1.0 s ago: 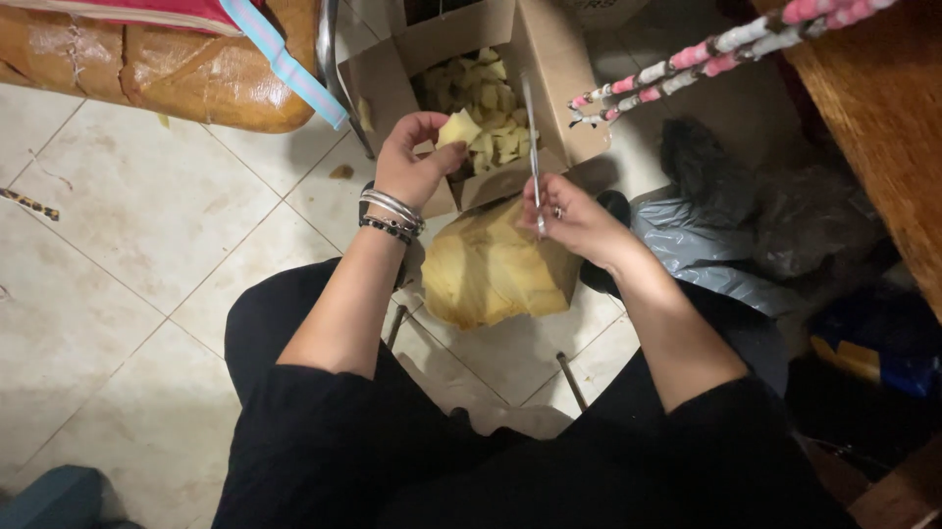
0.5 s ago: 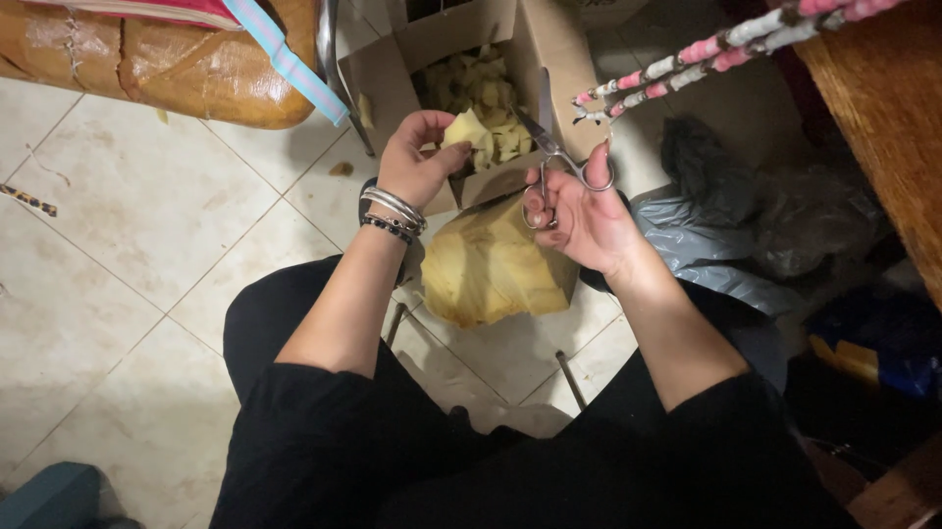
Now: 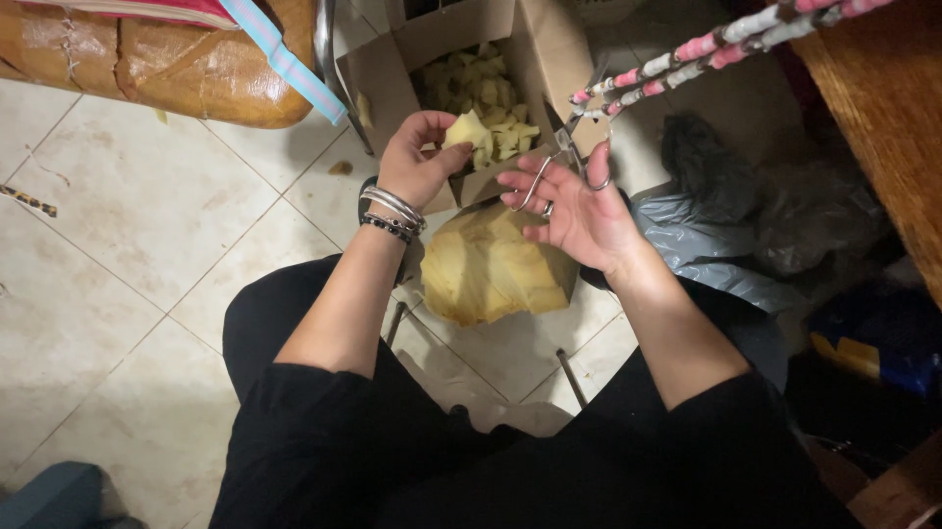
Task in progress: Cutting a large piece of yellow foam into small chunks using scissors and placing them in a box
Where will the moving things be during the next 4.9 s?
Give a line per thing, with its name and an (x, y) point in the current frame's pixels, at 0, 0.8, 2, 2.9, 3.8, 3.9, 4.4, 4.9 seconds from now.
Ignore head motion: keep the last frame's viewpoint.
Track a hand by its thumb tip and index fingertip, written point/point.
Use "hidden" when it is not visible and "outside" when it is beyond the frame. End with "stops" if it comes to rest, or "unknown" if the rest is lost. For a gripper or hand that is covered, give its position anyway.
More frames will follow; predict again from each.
metal scissors: (565, 143) (533, 149) (489, 181) (497, 189) (502, 189) (499, 193) (494, 185) (496, 202)
left hand: (468, 145)/(452, 120) (470, 140)/(451, 118) (460, 146)/(456, 128) (465, 143)/(430, 118) (450, 138)/(419, 123) (459, 146)/(432, 127) (462, 144)/(425, 131) (476, 169)/(447, 137)
right hand: (608, 145)/(520, 163) (513, 211)/(525, 181) (493, 237)/(499, 237) (495, 253)/(500, 238) (502, 243)/(508, 247) (498, 249)/(504, 245) (488, 238)/(505, 241) (489, 256)/(499, 242)

